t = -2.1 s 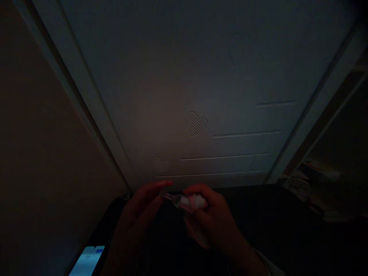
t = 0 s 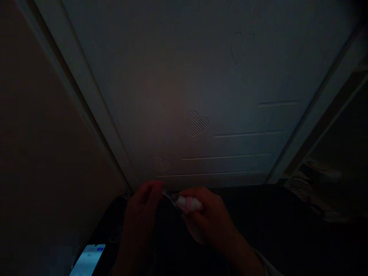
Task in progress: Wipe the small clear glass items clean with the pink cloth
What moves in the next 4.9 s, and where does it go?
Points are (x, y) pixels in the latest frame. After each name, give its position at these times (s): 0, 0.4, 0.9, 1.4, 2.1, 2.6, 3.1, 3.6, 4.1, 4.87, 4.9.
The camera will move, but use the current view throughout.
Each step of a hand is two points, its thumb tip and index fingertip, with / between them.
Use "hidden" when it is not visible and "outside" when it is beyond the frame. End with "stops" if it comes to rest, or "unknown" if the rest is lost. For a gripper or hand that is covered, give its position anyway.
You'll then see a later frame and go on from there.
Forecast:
left hand: (160, 182)/(165, 188) (162, 184)/(167, 183) (162, 188)/(168, 184) (163, 184)/(164, 192) (162, 191)/(165, 190) (164, 184)/(164, 192) (165, 191)/(165, 190) (159, 183)/(164, 186) (164, 187)/(165, 185) (164, 195)/(166, 187) (164, 195)/(167, 187)
right hand: (184, 201)/(175, 203) (186, 202)/(177, 198) (186, 202)/(177, 198) (186, 202)/(176, 198) (184, 204)/(176, 199) (186, 207)/(176, 201) (186, 207)/(177, 198) (186, 206)/(177, 201) (184, 205)/(177, 198) (187, 208)/(177, 199) (187, 208)/(176, 199)

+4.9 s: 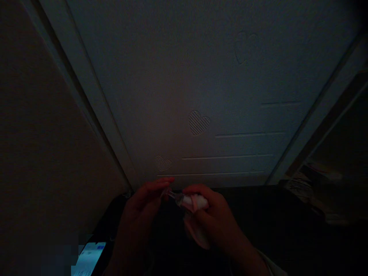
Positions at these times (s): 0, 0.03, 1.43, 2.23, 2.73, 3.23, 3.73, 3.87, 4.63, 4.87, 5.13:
left hand: (166, 193)/(169, 186) (166, 193)/(169, 186) (160, 182)/(165, 190) (165, 188)/(166, 186) (166, 191)/(168, 186) (164, 194)/(166, 188) (162, 193)/(163, 186) (157, 186)/(160, 180) (160, 184)/(163, 196) (161, 185)/(165, 197) (162, 185)/(168, 193)

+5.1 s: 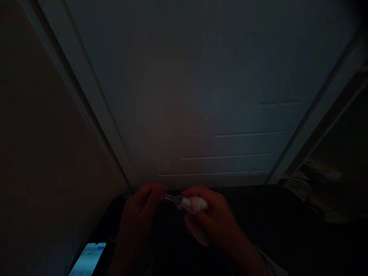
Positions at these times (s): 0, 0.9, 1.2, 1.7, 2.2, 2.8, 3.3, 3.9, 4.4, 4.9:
left hand: (161, 185)/(167, 194) (162, 178)/(169, 187) (163, 181)/(169, 186) (164, 183)/(165, 182) (164, 188)/(167, 179) (163, 189)/(170, 181) (163, 181)/(165, 196) (163, 186)/(169, 184) stops

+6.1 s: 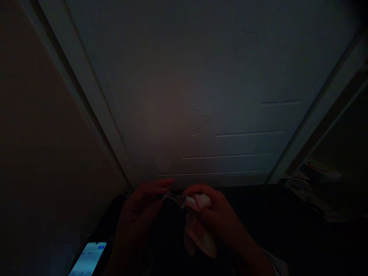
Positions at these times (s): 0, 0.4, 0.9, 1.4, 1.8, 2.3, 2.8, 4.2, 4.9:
left hand: (164, 197)/(165, 194) (162, 182)/(168, 188) (166, 185)/(170, 186) (167, 189)/(171, 184) (166, 190)/(171, 182) (165, 192)/(166, 183) (165, 196)/(164, 190) (166, 182)/(166, 200) (166, 181)/(168, 192)

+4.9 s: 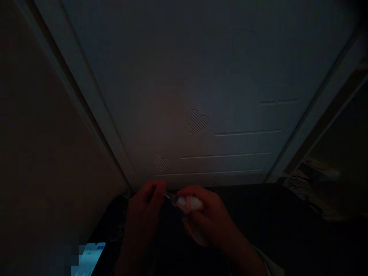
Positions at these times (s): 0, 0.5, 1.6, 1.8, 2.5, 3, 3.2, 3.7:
left hand: (164, 182)/(167, 193) (164, 185)/(167, 182) (163, 194)/(166, 191) (165, 196)/(165, 196) (161, 183)/(164, 188) (164, 185)/(166, 180) (163, 186)/(168, 182) (164, 190)/(167, 184)
right hand: (182, 205)/(172, 200) (185, 206)/(175, 197) (186, 208)/(176, 196) (184, 209)/(174, 197) (185, 203)/(177, 200) (186, 204)/(176, 196) (187, 205)/(177, 196) (187, 204)/(184, 194)

